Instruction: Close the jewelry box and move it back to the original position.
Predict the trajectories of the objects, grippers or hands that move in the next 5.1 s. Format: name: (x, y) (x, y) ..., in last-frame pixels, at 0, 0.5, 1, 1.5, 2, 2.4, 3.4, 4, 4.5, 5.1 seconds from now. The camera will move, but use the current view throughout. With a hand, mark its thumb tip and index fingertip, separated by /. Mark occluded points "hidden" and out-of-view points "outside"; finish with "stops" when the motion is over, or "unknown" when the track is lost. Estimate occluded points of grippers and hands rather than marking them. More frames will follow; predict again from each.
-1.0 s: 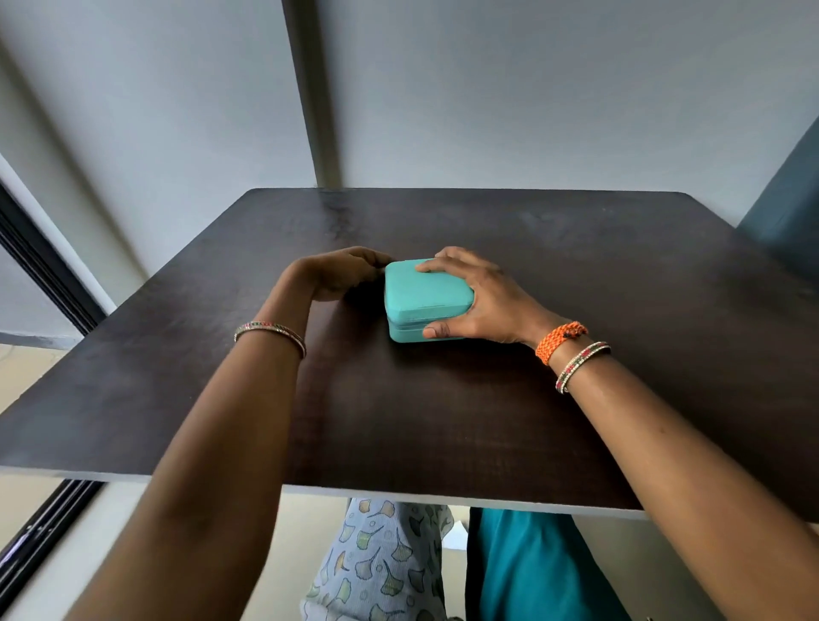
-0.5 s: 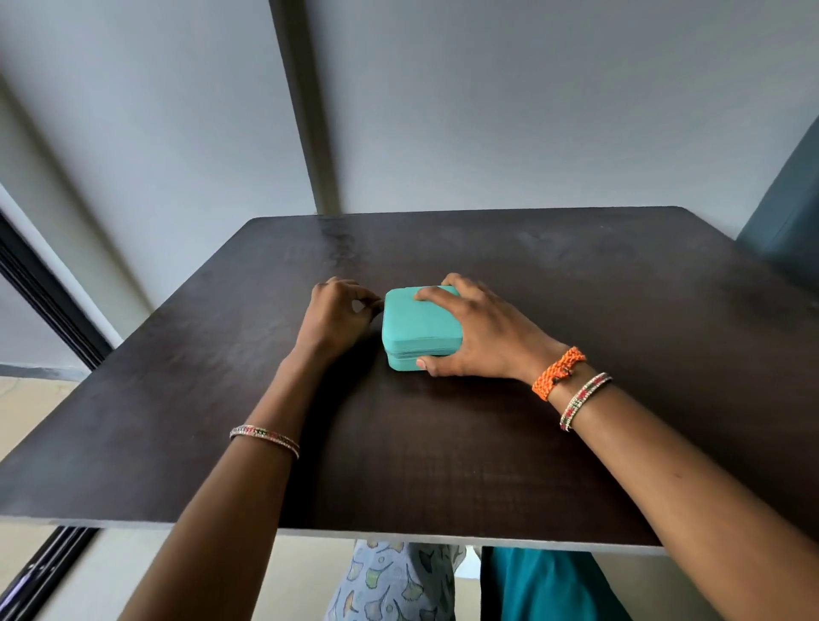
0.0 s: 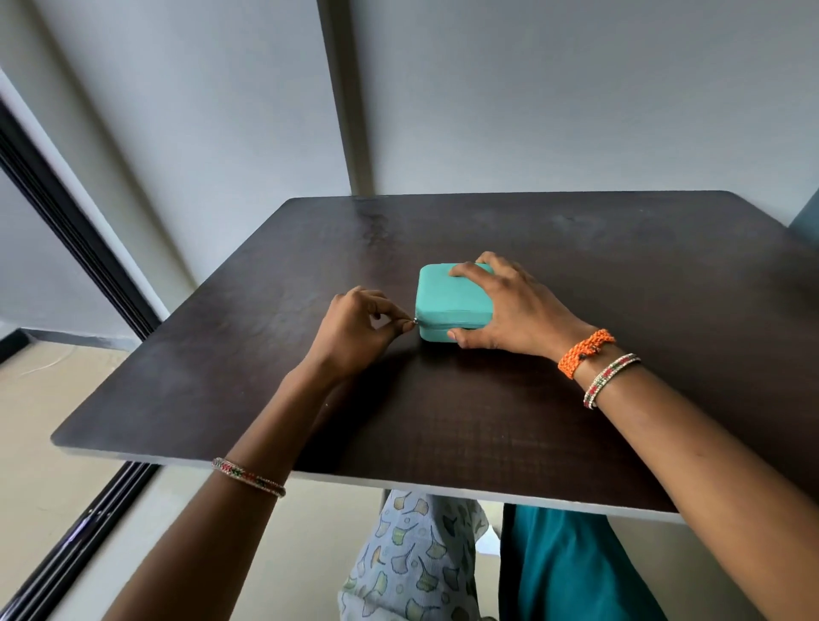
turquoise zippered jewelry box: (453, 301) (458, 300) (459, 293) (462, 290) (463, 291) (462, 292) (464, 298) (464, 300) (458, 299) (259, 270)
left hand: (411, 322)/(411, 318) (415, 278)/(408, 282) (437, 291)/(433, 281) (440, 292)/(435, 288) (438, 295)/(433, 290) (437, 295)/(429, 292) (443, 287)/(436, 281) (433, 286)/(418, 284) (421, 291)/(425, 280) (219, 289)/(233, 273)
right hand: (450, 337)/(454, 271) (458, 316)/(468, 273) (420, 320)/(465, 319) (427, 322)/(447, 312) (432, 322)/(455, 318) (432, 322)/(451, 324) (506, 272)/(507, 280) (497, 262)/(487, 265) (495, 301)/(483, 290) (294, 265)/(279, 258)

